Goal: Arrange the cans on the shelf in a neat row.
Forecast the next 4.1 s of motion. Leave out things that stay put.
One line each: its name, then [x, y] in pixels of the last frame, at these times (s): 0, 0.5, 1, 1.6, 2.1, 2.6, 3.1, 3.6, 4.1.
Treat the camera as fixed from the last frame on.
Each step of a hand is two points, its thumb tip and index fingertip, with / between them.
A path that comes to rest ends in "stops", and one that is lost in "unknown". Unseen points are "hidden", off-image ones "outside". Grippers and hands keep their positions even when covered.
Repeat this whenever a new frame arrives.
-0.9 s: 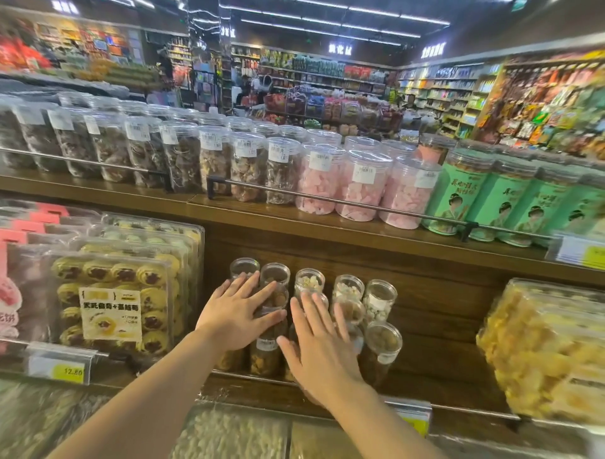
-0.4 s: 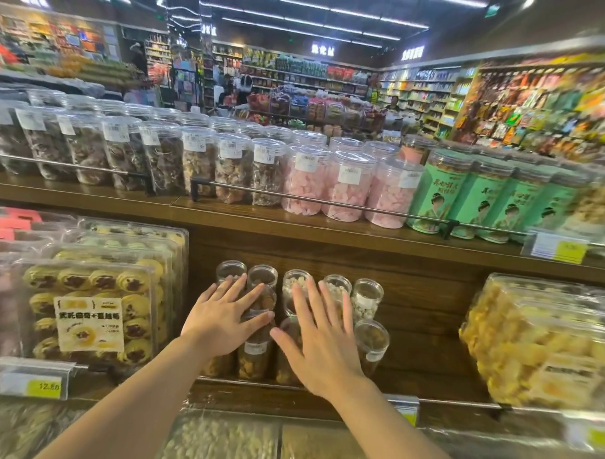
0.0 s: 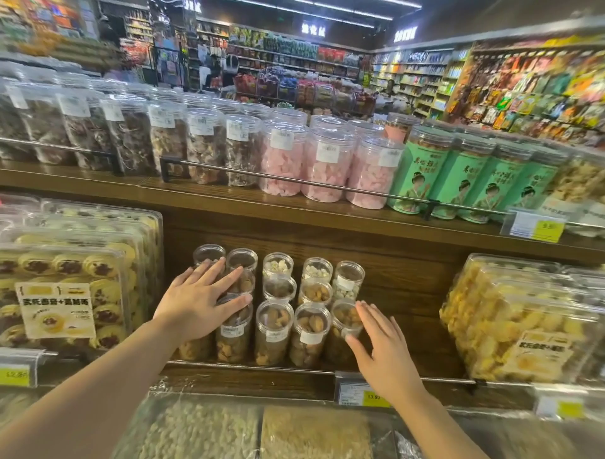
clear jar of brown nuts: [343, 329] [344, 308] [345, 308] [345, 308] [338, 308] [334, 306] stops
clear jar of white snacks: [347, 281] [347, 281] [352, 273] [343, 274] [338, 274] [329, 273] stops
clear jar of almonds: [308, 335] [308, 335] [308, 335] [308, 335] [308, 335] [308, 335] [309, 337] [302, 336] [298, 344]
right hand: [349, 331]/[358, 299] [349, 308]/[358, 279] [353, 259]/[373, 266] [364, 259]/[366, 264] [349, 266]/[358, 266] [340, 264]/[349, 264] [304, 343]/[335, 323] [271, 348]/[323, 329] [266, 293]/[286, 264]

